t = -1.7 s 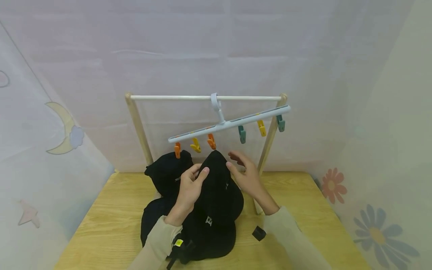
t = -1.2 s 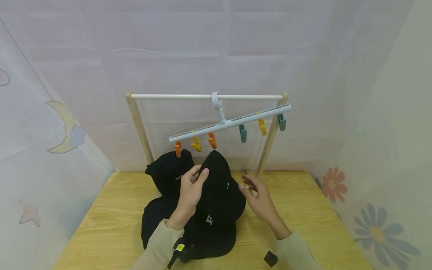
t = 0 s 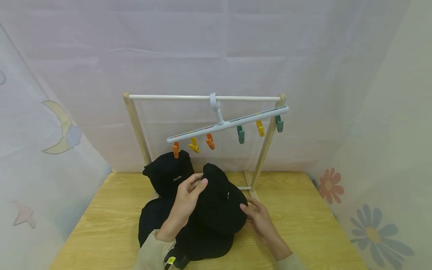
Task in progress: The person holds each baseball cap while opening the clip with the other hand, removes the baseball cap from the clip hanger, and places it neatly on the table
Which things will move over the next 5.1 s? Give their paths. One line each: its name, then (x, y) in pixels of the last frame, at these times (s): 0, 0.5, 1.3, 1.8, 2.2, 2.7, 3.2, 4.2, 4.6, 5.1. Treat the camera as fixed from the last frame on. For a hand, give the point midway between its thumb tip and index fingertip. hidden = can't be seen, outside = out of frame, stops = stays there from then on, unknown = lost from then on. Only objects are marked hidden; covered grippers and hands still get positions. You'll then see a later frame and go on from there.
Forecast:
black baseball cap with small X logo: (221, 200) (224, 208) (221, 215) (217, 219) (216, 223) (218, 225) (219, 225) (222, 223) (218, 227) (218, 227)
left hand: (212, 179) (212, 190) (208, 199) (204, 207) (201, 209) (201, 215) (202, 218) (200, 215) (197, 210) (191, 200)
right hand: (245, 203) (247, 205) (246, 208) (245, 210) (242, 214) (242, 220) (243, 222) (246, 224) (242, 214) (226, 194)

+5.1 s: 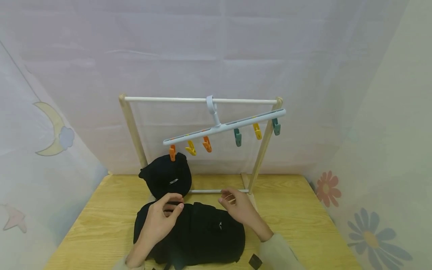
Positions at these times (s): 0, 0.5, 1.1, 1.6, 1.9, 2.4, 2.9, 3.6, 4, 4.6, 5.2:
left hand: (187, 203) (180, 196) (171, 184) (160, 171) (159, 165) (160, 160) (165, 159) (169, 161) (167, 163) stops
right hand: (223, 197) (211, 184) (202, 174) (190, 166) (186, 161) (179, 154) (174, 149) (172, 150) (170, 148) (171, 146) (167, 143)

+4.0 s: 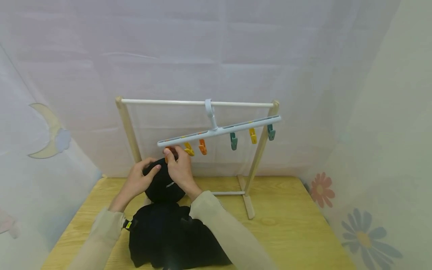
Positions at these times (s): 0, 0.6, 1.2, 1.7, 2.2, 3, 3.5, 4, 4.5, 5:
black baseball cap with white emblem: (164, 181) (166, 183) (166, 184) (168, 185) (168, 183) (169, 176) (173, 174) (178, 179) (189, 188) (199, 193)
left hand: (165, 165) (165, 168) (165, 167) (168, 169) (168, 167) (165, 158) (164, 154) (165, 159) (169, 168) (179, 175)
right hand: (168, 150) (168, 148) (165, 145) (165, 145) (167, 146) (190, 162) (202, 172) (208, 177) (217, 181) (227, 183)

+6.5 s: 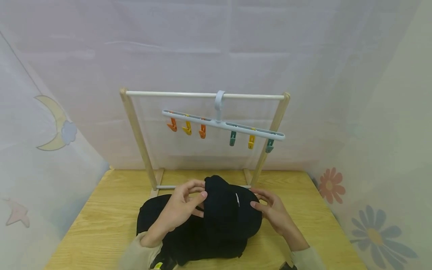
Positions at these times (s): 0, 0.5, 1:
black baseball cap with white emblem: (230, 208) (234, 214) (232, 221)
left hand: (212, 189) (217, 196) (217, 203)
right hand: (255, 198) (259, 205) (257, 212)

